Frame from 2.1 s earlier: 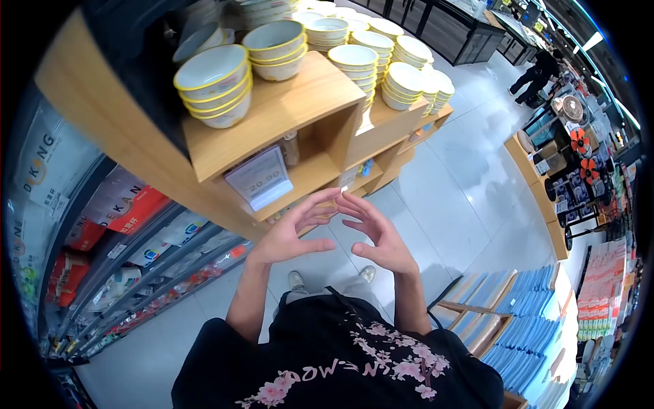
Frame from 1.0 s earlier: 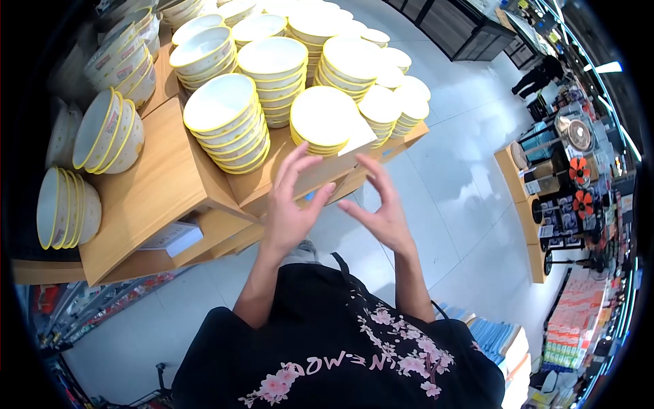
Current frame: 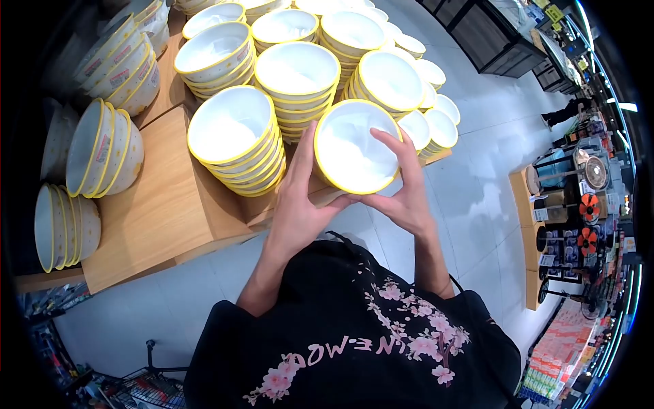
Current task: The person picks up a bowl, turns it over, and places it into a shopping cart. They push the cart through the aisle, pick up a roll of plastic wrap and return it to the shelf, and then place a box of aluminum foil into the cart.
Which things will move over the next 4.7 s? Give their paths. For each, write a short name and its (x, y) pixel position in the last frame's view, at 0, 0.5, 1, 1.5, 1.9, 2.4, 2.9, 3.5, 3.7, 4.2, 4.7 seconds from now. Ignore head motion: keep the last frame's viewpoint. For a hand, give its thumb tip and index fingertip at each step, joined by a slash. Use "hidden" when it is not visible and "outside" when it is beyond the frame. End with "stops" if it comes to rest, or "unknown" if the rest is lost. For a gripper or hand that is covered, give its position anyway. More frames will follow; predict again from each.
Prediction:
white bowl with yellow rim: (358, 146) (335, 153) (388, 113) (358, 138) (353, 143) (357, 146) (355, 150) (359, 142) (353, 136) (363, 122) (369, 118)
left hand: (358, 197)/(316, 125) (351, 205)/(296, 117) (380, 165)/(360, 75) (343, 175)/(320, 116) (345, 182)/(310, 121) (353, 194)/(314, 128) (367, 203)/(313, 117) (371, 201)/(310, 102) (365, 204)/(300, 100) (375, 182)/(335, 95) (377, 164)/(348, 100)
right hand: (355, 196)/(378, 132) (348, 207)/(354, 178) (383, 161)/(401, 146) (351, 184)/(371, 162) (348, 187)/(370, 167) (360, 192)/(374, 171) (358, 206)/(375, 181) (361, 224)/(387, 122) (379, 226)/(412, 108) (400, 215)/(436, 102) (328, 171)/(337, 135)

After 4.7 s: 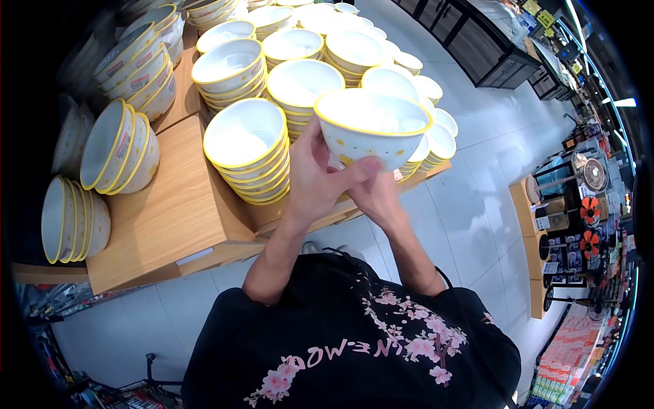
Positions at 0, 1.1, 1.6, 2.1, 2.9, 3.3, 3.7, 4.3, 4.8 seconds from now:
white bowl with yellow rim: (372, 127) (345, 110) (348, 113) (354, 117) (357, 121) (349, 121) (344, 123) (344, 126) (341, 128)
left hand: (382, 164)/(354, 110) (353, 141)/(324, 98) (359, 142)/(331, 102) (367, 145)/(339, 104) (369, 155)/(338, 107) (362, 152)/(330, 108) (357, 153)/(325, 108) (356, 155)/(324, 111) (351, 162)/(317, 109)
right hand: (335, 178)/(343, 144) (365, 153)/(378, 157) (368, 151)/(379, 145) (366, 151)/(374, 139) (363, 164)/(370, 145) (359, 164)/(364, 146) (342, 174)/(351, 176) (352, 158)/(347, 152) (346, 153)/(333, 136)

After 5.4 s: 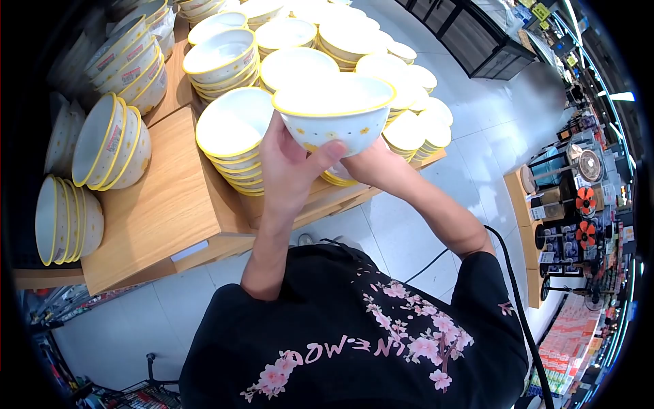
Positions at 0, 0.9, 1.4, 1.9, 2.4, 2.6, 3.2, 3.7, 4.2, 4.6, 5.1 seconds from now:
white bowl with yellow rim: (334, 112) (343, 122) (350, 132) (358, 146) (317, 177) (308, 188) (363, 154) (371, 153) (375, 162) (354, 179) (421, 206)
white bowl liner sheet: (339, 171) hidden hidden hidden hidden (348, 143) stops
left hand: (346, 145)/(311, 96) (357, 163)/(322, 99) (357, 190)/(323, 109) (328, 150)/(348, 126) (281, 162)/(311, 142) (277, 159)/(323, 129) (390, 209)/(344, 114) (390, 204)/(328, 110) (398, 218)/(340, 128) (274, 197)/(363, 136) (355, 242)/(385, 167)
right hand: (331, 141)/(320, 130) (388, 134)/(384, 126) (354, 193)/(404, 100) (344, 200)/(411, 101) (322, 242)/(413, 158) (323, 249)/(384, 190) (404, 182)/(389, 135) (392, 190)/(393, 135) (405, 228)/(399, 138) (445, 241)/(445, 143) (463, 244)/(466, 176)

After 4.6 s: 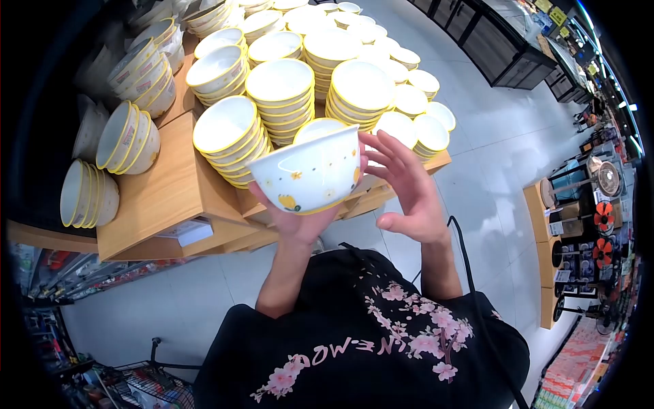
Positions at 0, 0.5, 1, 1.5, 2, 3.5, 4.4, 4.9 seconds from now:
white bowl with yellow rim: (308, 172) (380, 202) (429, 203) (387, 244) (241, 347) outside outside outside
left hand: (236, 183)/(321, 134) (294, 224)/(342, 162) (394, 229)/(380, 183) (405, 274)/(331, 224) (296, 349)/(212, 322) outside outside outside
right hand: (377, 230)/(381, 134) (412, 239)/(414, 168) (437, 224)/(428, 171) (429, 272)/(374, 192) (292, 356)/(241, 288) outside outside outside

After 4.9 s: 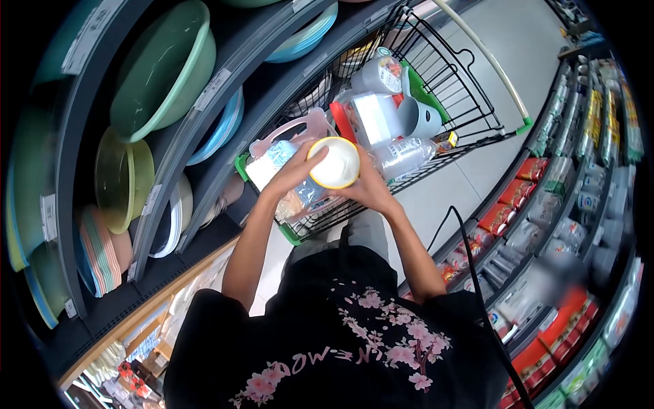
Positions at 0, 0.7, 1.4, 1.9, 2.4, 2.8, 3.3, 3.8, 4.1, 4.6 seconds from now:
white bowl with yellow rim: (334, 164) (311, 132) stops
left hand: (329, 148)/(325, 141) (308, 120)/(304, 125) (316, 126)/(305, 128) (308, 125)/(297, 129) (312, 133)/(298, 131) (330, 134)/(319, 145) (324, 131)/(324, 125) (336, 192)/(340, 181) (342, 221)/(349, 209) (416, 245)/(413, 202)
right hand: (334, 194)/(351, 143) (310, 147)/(326, 116) (317, 150)/(332, 117) (320, 147)/(325, 118) (322, 152)/(330, 121) (320, 160)/(331, 131) (351, 150)/(350, 141) (341, 193)/(341, 182) (350, 218)/(353, 206) (417, 238)/(421, 200)

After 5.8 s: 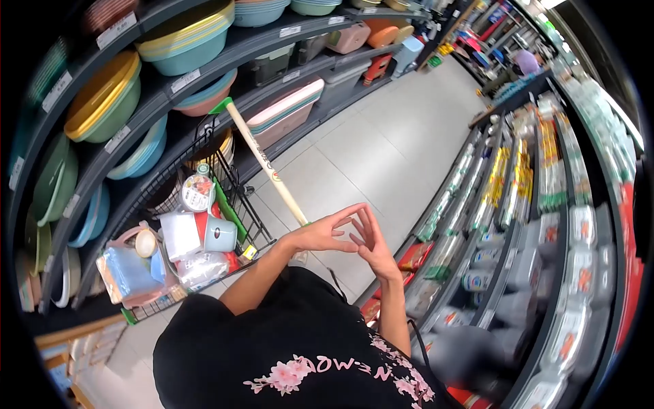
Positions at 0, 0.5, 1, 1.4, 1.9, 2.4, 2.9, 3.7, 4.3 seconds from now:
shopping cart with green trim: (194, 230) (194, 230) (194, 230) (194, 230) (194, 230) (194, 230) (193, 233) (192, 239) (205, 255)
left hand: (358, 250)/(363, 205) (386, 193)/(374, 157) unknown
right hand: (357, 246)/(370, 205) (390, 187)/(377, 156) (435, 152)/(418, 125) (410, 132)/(393, 108) (312, 102)/(288, 85) (256, 126)/(237, 127) (255, 134)/(245, 146) (261, 136)/(258, 141) (279, 150)/(273, 157)

